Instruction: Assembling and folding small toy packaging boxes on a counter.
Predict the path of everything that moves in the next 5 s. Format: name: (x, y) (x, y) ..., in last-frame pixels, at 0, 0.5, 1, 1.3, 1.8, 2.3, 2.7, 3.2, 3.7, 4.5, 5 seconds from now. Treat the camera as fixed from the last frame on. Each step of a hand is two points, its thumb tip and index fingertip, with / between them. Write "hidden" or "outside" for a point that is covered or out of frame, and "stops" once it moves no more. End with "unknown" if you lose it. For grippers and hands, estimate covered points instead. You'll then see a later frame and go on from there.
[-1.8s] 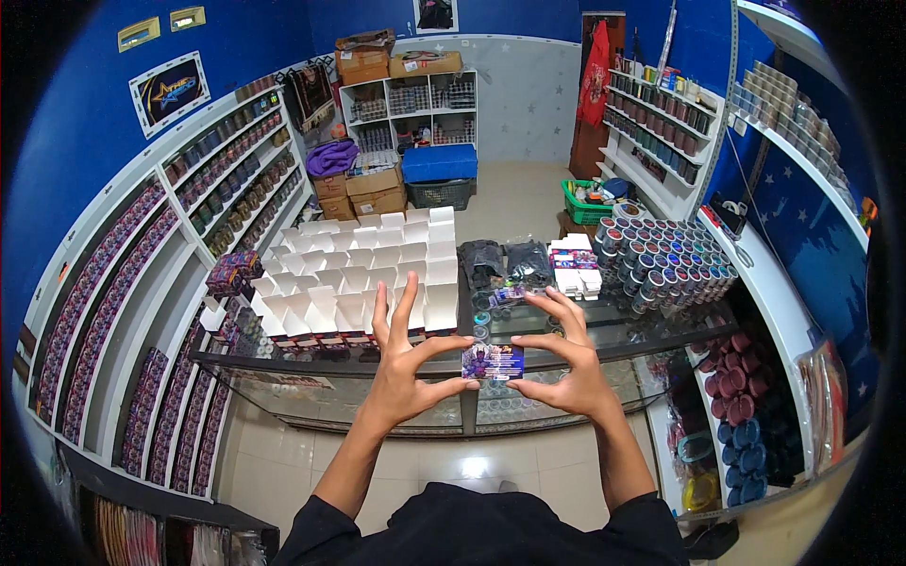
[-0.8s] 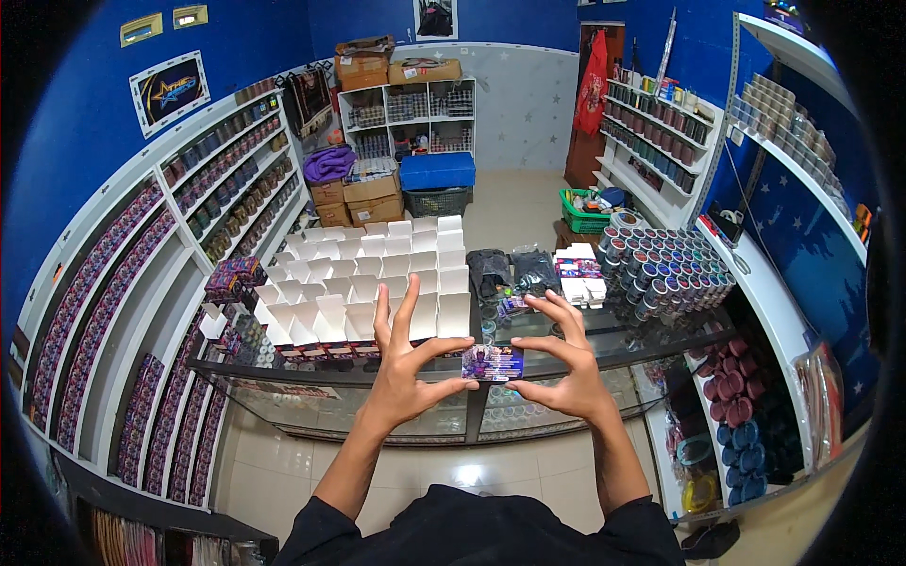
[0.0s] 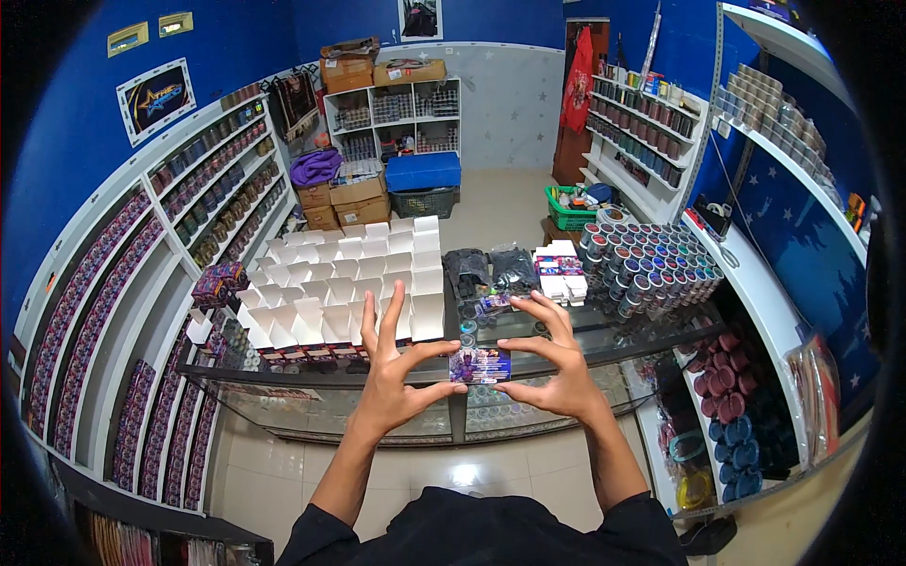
small purple printed card: (480, 366) (471, 369) (407, 368) (379, 370) (368, 365) (370, 366) (373, 370) (370, 380) (325, 371) (288, 372) (290, 373)
left hand: (460, 389)/(454, 349) (451, 392)/(445, 353) (390, 392)/(382, 350) (364, 391)/(357, 353) (354, 387)/(345, 349) (356, 387)/(346, 350) (359, 391)/(348, 352) (359, 401)/(348, 362) (316, 391)/(305, 354) (282, 391)/(272, 355) unknown

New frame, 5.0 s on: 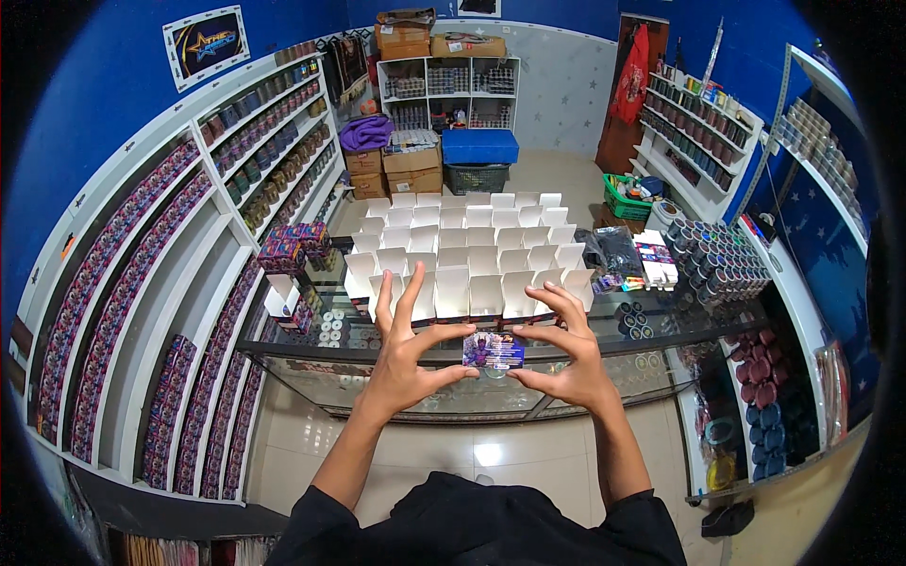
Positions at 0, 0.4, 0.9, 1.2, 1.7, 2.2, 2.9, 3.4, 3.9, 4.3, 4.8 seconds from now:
small purple printed card: (493, 351) (502, 351) (490, 355) (459, 350) (402, 349) (408, 346) (425, 346) (395, 345) (329, 338) (316, 339) (319, 338)

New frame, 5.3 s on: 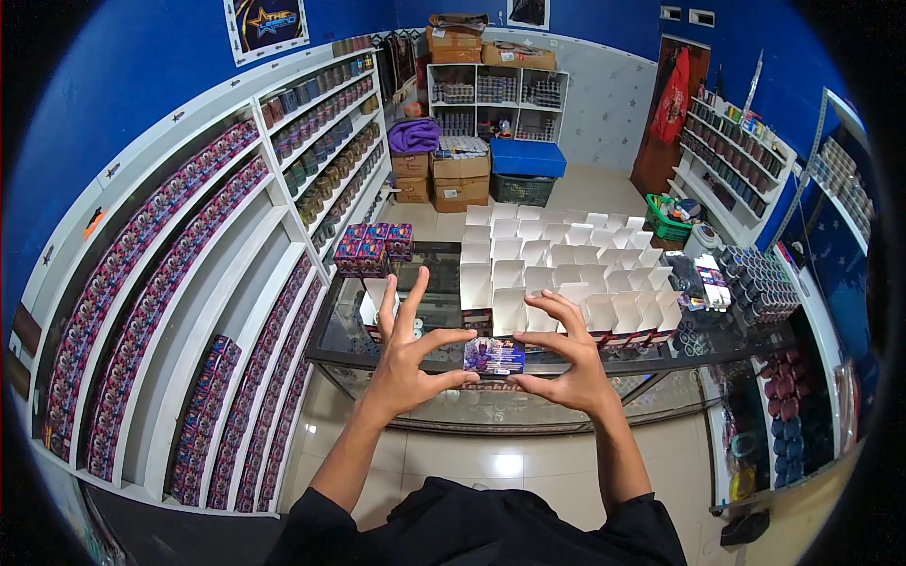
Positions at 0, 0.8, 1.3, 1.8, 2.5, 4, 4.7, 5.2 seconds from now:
small purple printed card: (494, 355) (449, 354) (392, 357) (396, 356) (403, 354) (344, 351) stops
left hand: (473, 380)/(471, 339) (431, 377)/(428, 337) (377, 377)/(371, 337) unknown
right hand: (515, 379)/(514, 339) (472, 379)/(470, 337) (412, 381)/(408, 342) unknown

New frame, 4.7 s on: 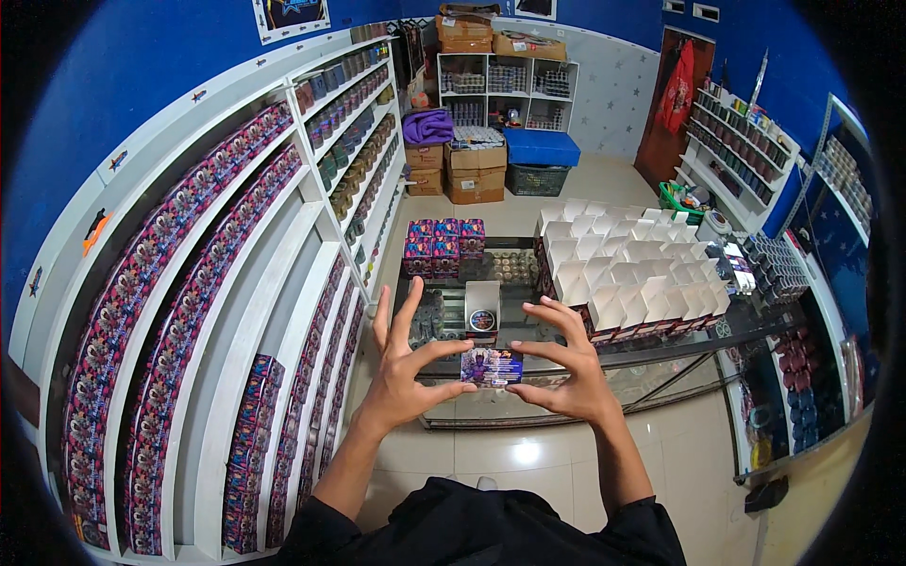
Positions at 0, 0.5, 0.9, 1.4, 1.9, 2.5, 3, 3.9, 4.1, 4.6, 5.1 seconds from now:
small purple printed card: (491, 368) (486, 364) (468, 360) (477, 332) (495, 315) (491, 302) (492, 292) (494, 274) (495, 275) (485, 305) (483, 321)
left hand: (471, 390)/(467, 349) (465, 388)/(460, 347) (450, 383)/(446, 341) (458, 355)/(454, 316) (478, 338)/(473, 300) (474, 325)/(471, 287) unknown
right hand: (514, 390)/(512, 348) (508, 386)/(505, 346) (491, 383)/(490, 343) (499, 354)/(497, 314) (517, 336)/(514, 297) (513, 323)/(511, 286) unknown

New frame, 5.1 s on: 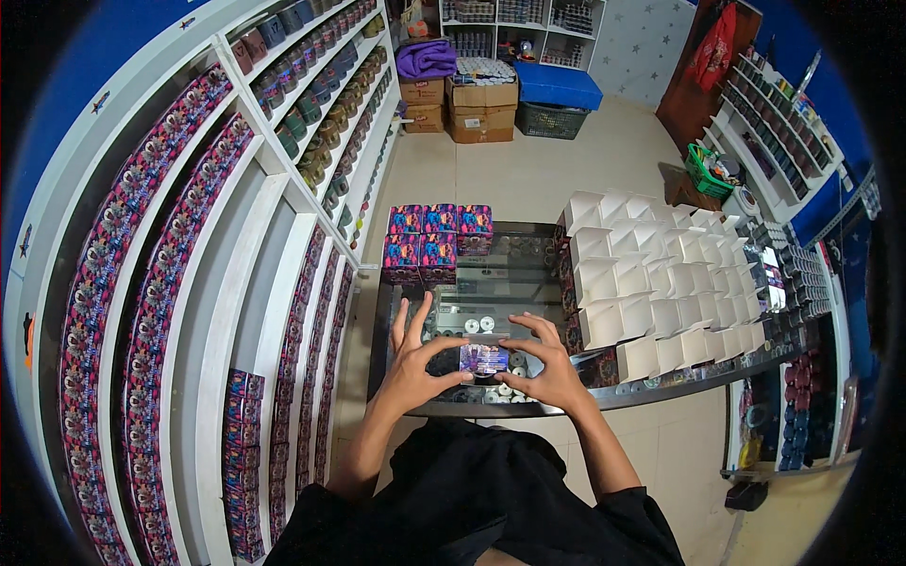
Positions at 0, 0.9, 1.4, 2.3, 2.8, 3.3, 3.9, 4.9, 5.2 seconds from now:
right hand: (500, 379)/(500, 345) (504, 377)/(504, 343) (503, 381)/(503, 345) (492, 379)/(492, 348) (489, 378)/(491, 347) (492, 377)/(495, 350) (498, 428)/(505, 407) (485, 413)/(492, 385) (483, 409)/(490, 384)

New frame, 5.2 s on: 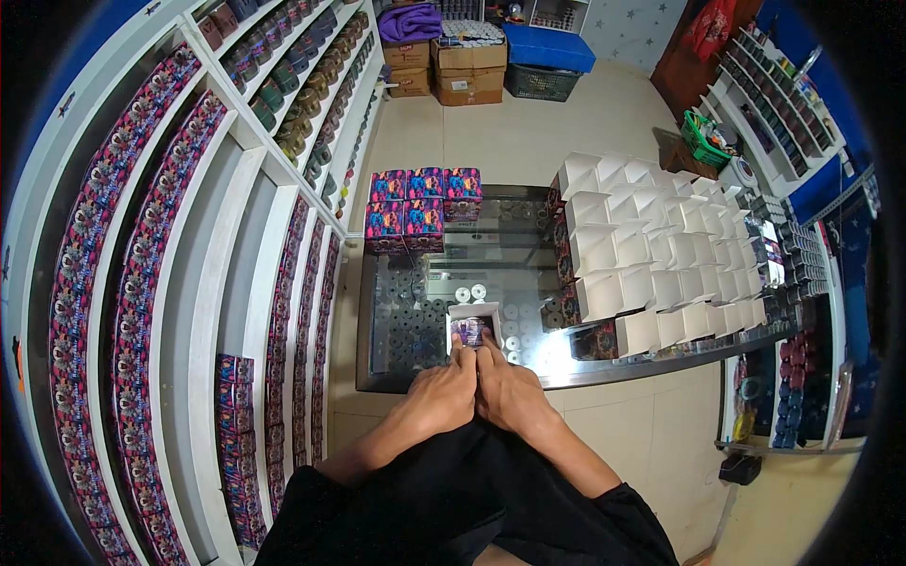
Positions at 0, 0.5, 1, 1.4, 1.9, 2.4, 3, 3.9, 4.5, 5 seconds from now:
left hand: (465, 390)/(457, 343) (465, 392)/(457, 353) (464, 389)/(458, 354) (462, 383)/(455, 356) (460, 384)/(459, 362) (456, 371)/(463, 341) (457, 371)/(465, 339) (460, 365)/(473, 322) (458, 368)/(470, 325) (461, 391)/(464, 346)

